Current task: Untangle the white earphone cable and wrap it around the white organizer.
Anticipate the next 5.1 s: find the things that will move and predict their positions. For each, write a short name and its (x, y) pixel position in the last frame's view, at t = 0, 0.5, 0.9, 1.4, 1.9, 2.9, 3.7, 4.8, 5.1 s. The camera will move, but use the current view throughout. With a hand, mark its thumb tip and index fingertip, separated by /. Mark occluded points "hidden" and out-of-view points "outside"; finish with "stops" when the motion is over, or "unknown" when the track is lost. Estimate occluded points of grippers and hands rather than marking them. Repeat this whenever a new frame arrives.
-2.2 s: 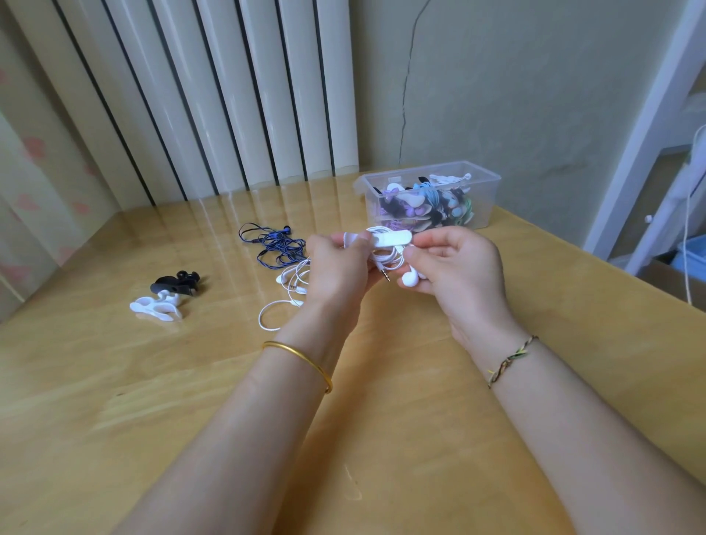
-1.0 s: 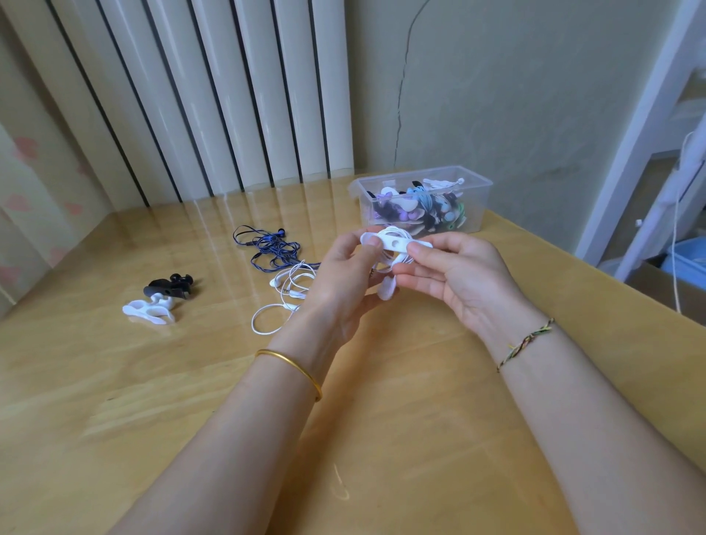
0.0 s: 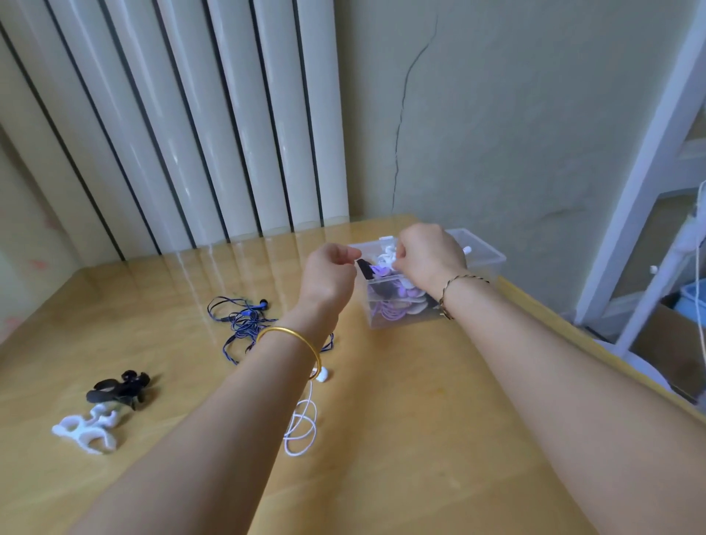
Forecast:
white wired earphones: (303, 414) (303, 414) (303, 414) (290, 395) (287, 388) (311, 375) (363, 385) (363, 374) (335, 391)
left hand: (341, 272)/(358, 254) (266, 314)/(292, 295) (236, 405)/(244, 409) (244, 450)/(246, 447) (252, 361)/(264, 367) (181, 323)/(196, 326) (175, 313)/(182, 313) (233, 378)/(222, 352) (341, 386)/(326, 355)
right hand: (413, 258)/(407, 265) (351, 294)/(338, 306) (293, 392)/(265, 399) (316, 388)/(287, 390) (287, 371)/(275, 376) (321, 342)/(315, 346) (413, 297)/(382, 321) (382, 308)/(362, 351) (360, 302)/(336, 344)

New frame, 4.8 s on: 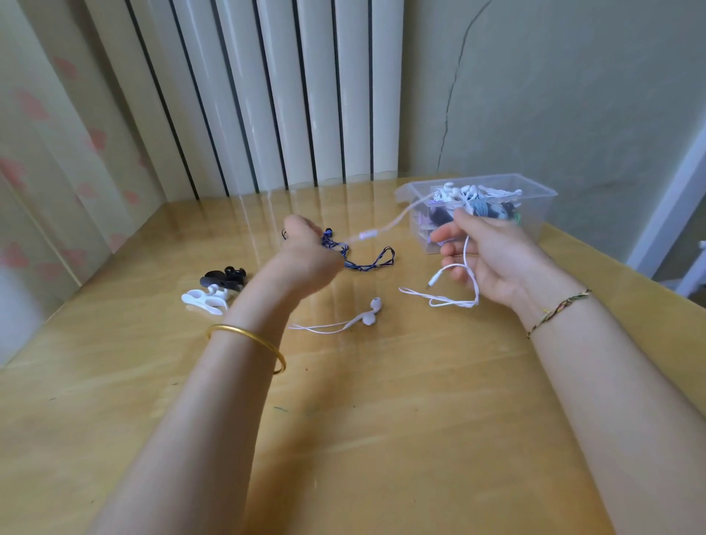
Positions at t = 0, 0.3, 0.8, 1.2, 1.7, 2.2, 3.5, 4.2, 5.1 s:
white wired earphones: (425, 276) (405, 280) (398, 290) (393, 295) (390, 294) (385, 302) (393, 301) (399, 304) (396, 319)
left hand: (330, 255)/(321, 236) (428, 247)/(412, 230) (345, 224)/(348, 230) (269, 199)/(278, 195) (280, 193)/(288, 185) (316, 188)/(324, 186) (350, 209)/(347, 206) (344, 247)/(366, 236) (285, 191)/(299, 193)
right hand: (453, 209)/(435, 240) (440, 194)/(422, 220) (472, 208)/(449, 221) (448, 256)/(455, 281) (456, 287)/(461, 272) (378, 272)/(364, 264) (407, 227)/(411, 233) (417, 227)/(421, 227) (461, 292)/(464, 296)

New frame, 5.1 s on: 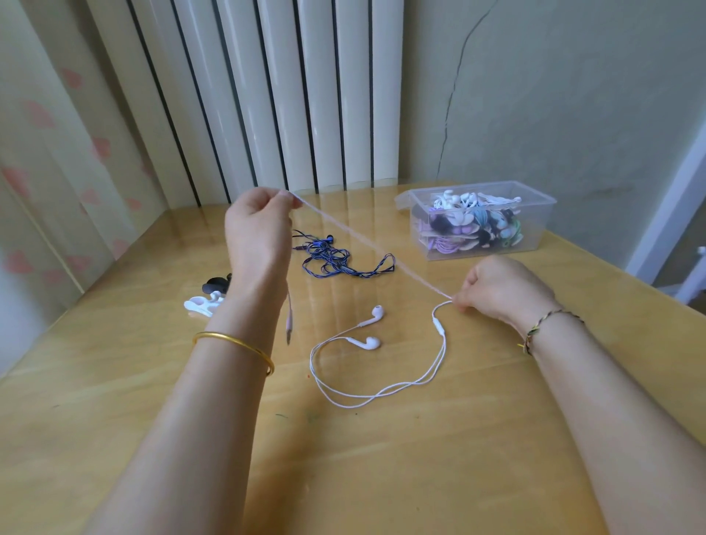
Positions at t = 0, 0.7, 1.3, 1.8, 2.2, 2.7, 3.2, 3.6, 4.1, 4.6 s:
left hand: (288, 199)/(302, 201) (368, 248)/(373, 268) (377, 252)/(386, 269) (364, 220)/(365, 209) (392, 238)/(408, 253) (351, 213)/(358, 205) (392, 235)/(405, 251) (383, 223)/(396, 219) (381, 234)/(393, 238) (363, 228)/(368, 231)
right hand: (462, 298)/(464, 302) (437, 224)/(433, 247) (399, 235)/(399, 244) (376, 275)/(370, 290) (415, 229)/(414, 239) (385, 279)/(370, 288) (412, 234)/(410, 245) (410, 244)/(403, 258) (395, 260)/(394, 273) (415, 250)/(412, 251)

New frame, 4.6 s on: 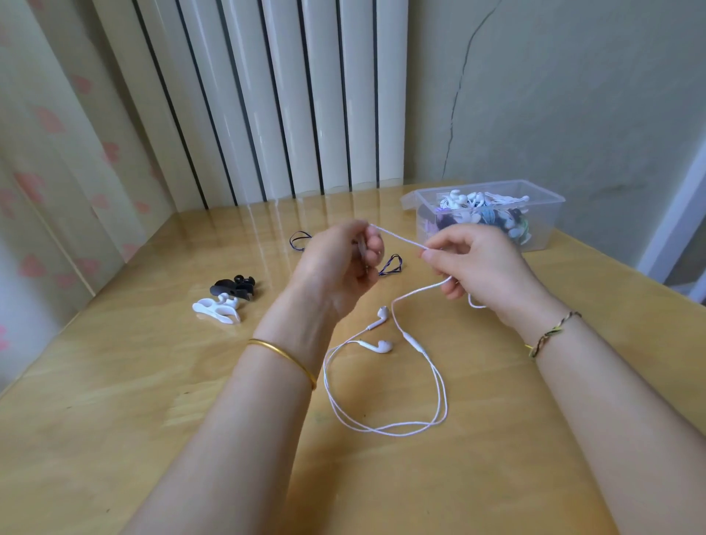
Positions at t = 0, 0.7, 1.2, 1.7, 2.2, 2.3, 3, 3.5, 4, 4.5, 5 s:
white wired earphones: (400, 331) (413, 327) (407, 331) (406, 329) (428, 328) (433, 331) (423, 298) (384, 222) (395, 273) (359, 228) (405, 235)
left hand: (370, 230)/(375, 233) (394, 228)/(394, 250) (349, 208)/(357, 210) (340, 251)/(356, 213) (390, 225)/(400, 231) (373, 212)/(381, 209) (371, 228)/(371, 246) (276, 214)/(276, 217) (352, 221)/(351, 230) (335, 198)/(344, 193) (388, 229)/(405, 251)
right hand: (422, 251)/(420, 252) (421, 235)/(416, 236) (402, 258)/(397, 263) (396, 256)/(411, 282) (439, 237)/(434, 253) (411, 258)/(407, 280) (424, 256)/(420, 254) (430, 260)/(428, 262) (429, 226)/(406, 214) (393, 258)/(379, 280) (437, 221)/(427, 240)

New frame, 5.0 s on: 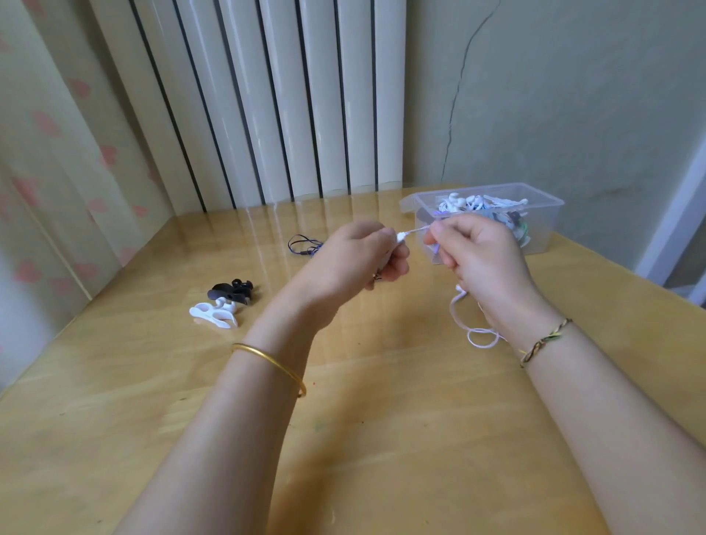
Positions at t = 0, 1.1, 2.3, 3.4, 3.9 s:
white wired earphones: (404, 238) (378, 240) (385, 257) (379, 263) (380, 262)
left hand: (386, 232)/(404, 255) (363, 224)/(392, 225) (373, 234)/(386, 243) (360, 238)/(380, 255) (363, 229)/(383, 241)
right hand: (436, 224)/(425, 243) (387, 282)/(382, 302) (397, 251)/(407, 249) (386, 257)/(401, 249) (394, 254)/(410, 248)

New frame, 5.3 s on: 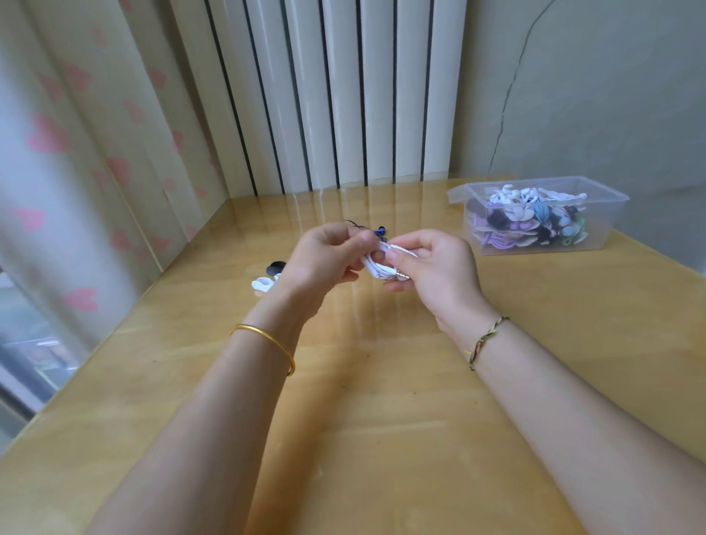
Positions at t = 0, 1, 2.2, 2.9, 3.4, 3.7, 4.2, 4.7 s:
white wired earphones: (385, 264) (401, 288) (458, 288) (475, 281) (463, 275) (462, 276) (463, 272) (454, 274)
white clip-shaped cable organizer: (263, 285) (334, 318) (424, 335) (444, 308) (440, 287) (439, 281) (441, 271) (435, 273)
left hand: (371, 235)/(377, 246) (340, 276)/(342, 272) (420, 327)/(421, 315) (452, 310)/(445, 302) (451, 284)/(440, 280) (440, 278)/(430, 272) (446, 271)/(434, 258) (432, 268)/(432, 258)
right hand: (389, 254)/(388, 249) (407, 281)/(406, 279) (463, 281)/(465, 278) (481, 272)/(480, 267) (459, 264)/(451, 258) (459, 263)/(449, 257) (460, 260)/(451, 254) (480, 274)/(450, 260)

